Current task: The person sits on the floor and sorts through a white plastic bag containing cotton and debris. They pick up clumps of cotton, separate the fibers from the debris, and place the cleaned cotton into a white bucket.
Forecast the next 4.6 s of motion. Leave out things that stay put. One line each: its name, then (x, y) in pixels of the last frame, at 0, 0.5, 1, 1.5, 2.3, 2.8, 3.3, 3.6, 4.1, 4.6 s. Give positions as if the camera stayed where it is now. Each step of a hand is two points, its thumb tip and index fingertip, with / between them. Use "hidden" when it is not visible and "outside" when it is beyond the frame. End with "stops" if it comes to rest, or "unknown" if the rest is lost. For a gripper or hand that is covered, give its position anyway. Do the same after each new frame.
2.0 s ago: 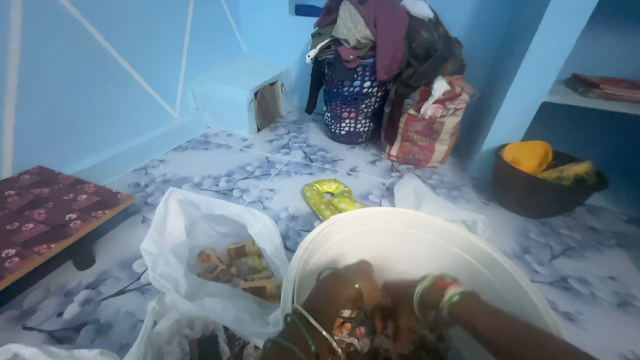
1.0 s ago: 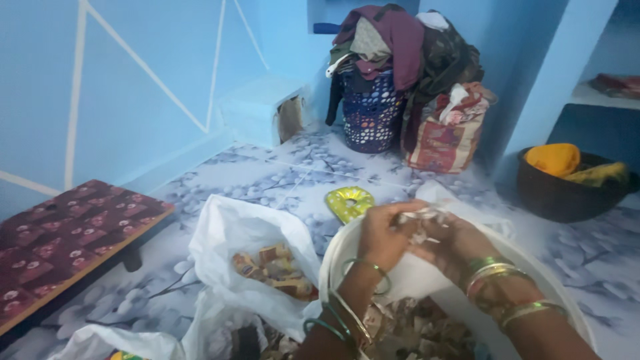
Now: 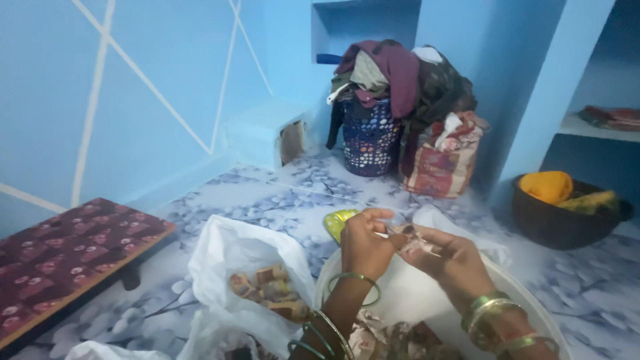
crumpled white printed paper scrap: (412, 240) (338, 228) (252, 295) hidden hidden hidden hidden hidden hidden hidden
small crumpled white paper scrap: hidden hidden hidden hidden hidden (407, 245) (423, 233) (430, 234) (305, 278) hidden
left hand: (402, 234)/(395, 223) (333, 231)/(334, 225) (243, 282)/(249, 282) (311, 245)/(315, 248) (393, 281)/(378, 265) (396, 246)/(397, 242) (425, 230)/(414, 214) (429, 230)/(420, 221) (294, 254)/(296, 244) (291, 259)/(287, 248)
right hand: (416, 253)/(410, 233) (340, 234)/(330, 218) (257, 291)/(252, 286) (307, 263)/(301, 249) (389, 341)/(376, 329) (410, 245)/(407, 234) (431, 232)/(421, 220) (441, 234)/(430, 222) (308, 273)/(303, 271) (280, 275)/(278, 263)

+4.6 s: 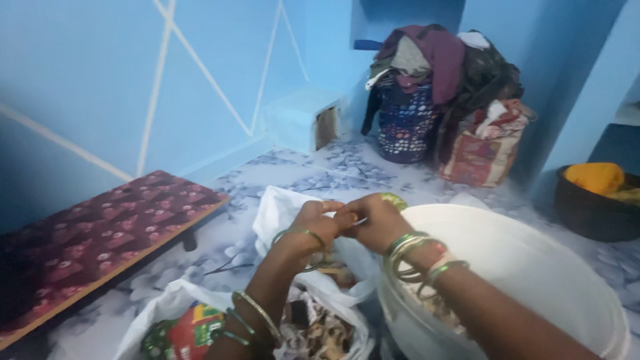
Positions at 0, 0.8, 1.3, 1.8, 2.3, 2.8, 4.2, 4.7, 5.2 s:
crumpled white paper wad: hidden hidden hidden hidden hidden (440, 237) (453, 219) (448, 223) (437, 219)
left hand: (353, 217)/(344, 211) (424, 246)/(415, 235) (430, 247)/(419, 235) (435, 228)/(432, 229) (430, 239)/(421, 228) (428, 219)/(412, 224) (450, 225)/(442, 206) (443, 223)/(438, 216) (437, 215)/(434, 203)
right hand: (343, 230)/(340, 221) (418, 280)/(418, 272) (420, 284)/(410, 278) (446, 234)/(439, 222) (413, 313)/(407, 309) (461, 223)/(446, 221) (458, 226)/(452, 211) (451, 216)/(441, 211) (451, 199)/(430, 194)

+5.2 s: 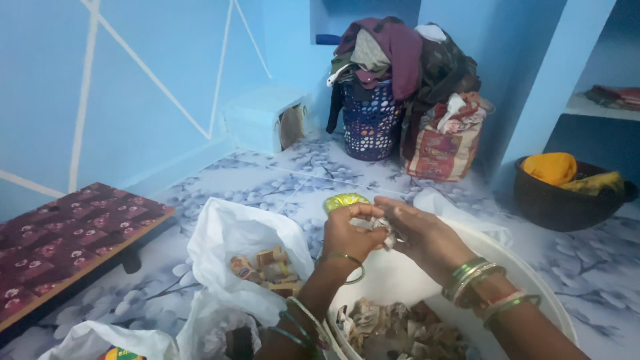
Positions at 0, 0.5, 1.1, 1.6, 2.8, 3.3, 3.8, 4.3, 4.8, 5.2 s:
crumpled white paper wad: (385, 233) (277, 241) hidden hidden hidden hidden hidden hidden hidden hidden
large crumpled brown paper: hidden hidden hidden hidden (398, 276) (393, 234) (401, 237) (403, 233) (427, 231) (419, 223)
left hand: (385, 229)/(382, 215) (254, 247)/(257, 232) (262, 253)/(268, 247) (397, 244)/(396, 249) (403, 260)/(385, 242) (382, 224)/(374, 220) (376, 216)/(365, 212) (366, 213)/(364, 206) (398, 215)/(396, 199) (419, 215)/(423, 207)
right hand: (398, 211)/(377, 205) (278, 243)/(273, 233) (264, 256)/(266, 242) (390, 247)/(388, 239) (410, 257)/(402, 250) (415, 230)/(414, 218) (429, 212)/(422, 212) (430, 239)/(423, 226) (437, 222)/(424, 210) (431, 220)/(426, 211)

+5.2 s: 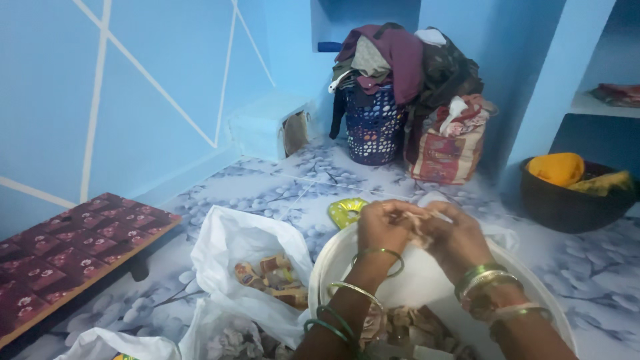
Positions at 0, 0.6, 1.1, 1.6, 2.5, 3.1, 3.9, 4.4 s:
large crumpled brown paper: (417, 226) (423, 232) (355, 230) (235, 296) hidden hidden hidden hidden
paper scrap with red lettering: hidden hidden hidden hidden hidden hidden (419, 250) (437, 242)
left hand: (416, 218)/(420, 210) (422, 219)/(413, 216) (349, 226)/(347, 217) (225, 267)/(227, 254) (409, 253)/(396, 247) (382, 259)/(384, 248) (413, 253)/(414, 232) (418, 229)/(421, 219)
right hand: (429, 223)/(424, 213) (434, 205)/(415, 197) (365, 228)/(360, 216) (237, 309)/(233, 283) (400, 276)/(398, 272) (404, 351)/(392, 343) (441, 230)/(434, 215) (450, 207)/(437, 227)

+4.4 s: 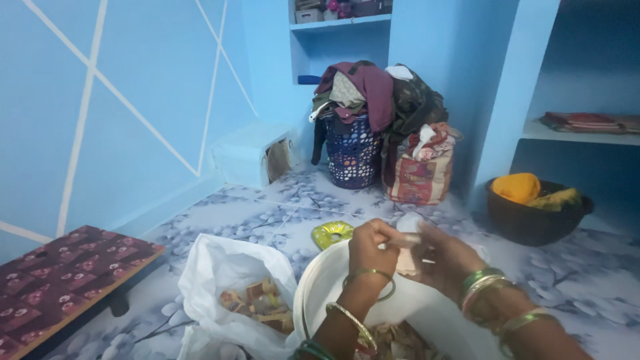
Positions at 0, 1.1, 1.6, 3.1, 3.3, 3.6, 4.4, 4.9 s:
paper scrap with red lettering: (408, 254) (277, 266) (235, 344) (248, 349) stops
white plastic bag of paper scraps: (215, 348) (215, 348) (215, 348) outside outside outside (223, 324) (223, 324)
left hand: (394, 243)/(396, 234) (262, 258)/(265, 253) (224, 352)/(219, 346) (185, 341)/(177, 315) (181, 332)/(172, 303) (196, 327)/(193, 295) (374, 279)/(378, 271) (363, 278)/(362, 267)
right hand: (420, 223)/(411, 241) (277, 264)/(269, 253) outside (283, 293)/(273, 286) outside/(261, 344) (272, 343)/(254, 290) (386, 287)/(372, 275) (377, 343)/(369, 341)

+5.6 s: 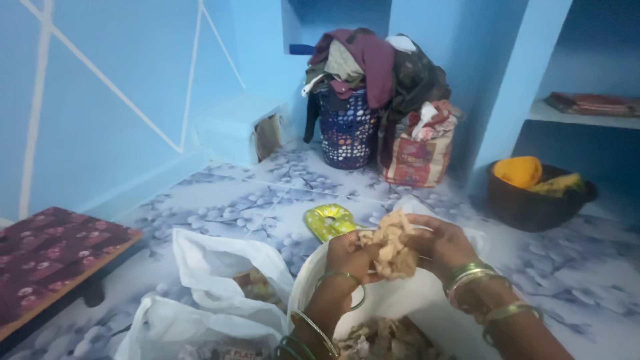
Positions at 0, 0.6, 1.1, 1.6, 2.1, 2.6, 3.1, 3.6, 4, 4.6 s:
crumpled brown paper: (392, 245) (387, 248) (402, 255) (398, 250) (371, 244) (228, 346) hidden hidden hidden hidden
left hand: (380, 245)/(380, 241) (379, 240)/(373, 231) (396, 252)/(391, 244) (384, 243)/(384, 233) (362, 230)/(362, 221) (236, 260)/(235, 258) (376, 259)/(370, 257) (371, 280)/(357, 266) (371, 277)/(355, 279) (361, 261)/(372, 253)
right hand: (408, 238)/(407, 221) (394, 234)/(389, 224) (401, 250)/(395, 240) (403, 246)/(389, 241) (380, 242)/(370, 223) (235, 304)/(235, 273) (369, 273)/(362, 267) (393, 332)/(389, 327) (379, 298)/(367, 292) (389, 321)/(372, 306)

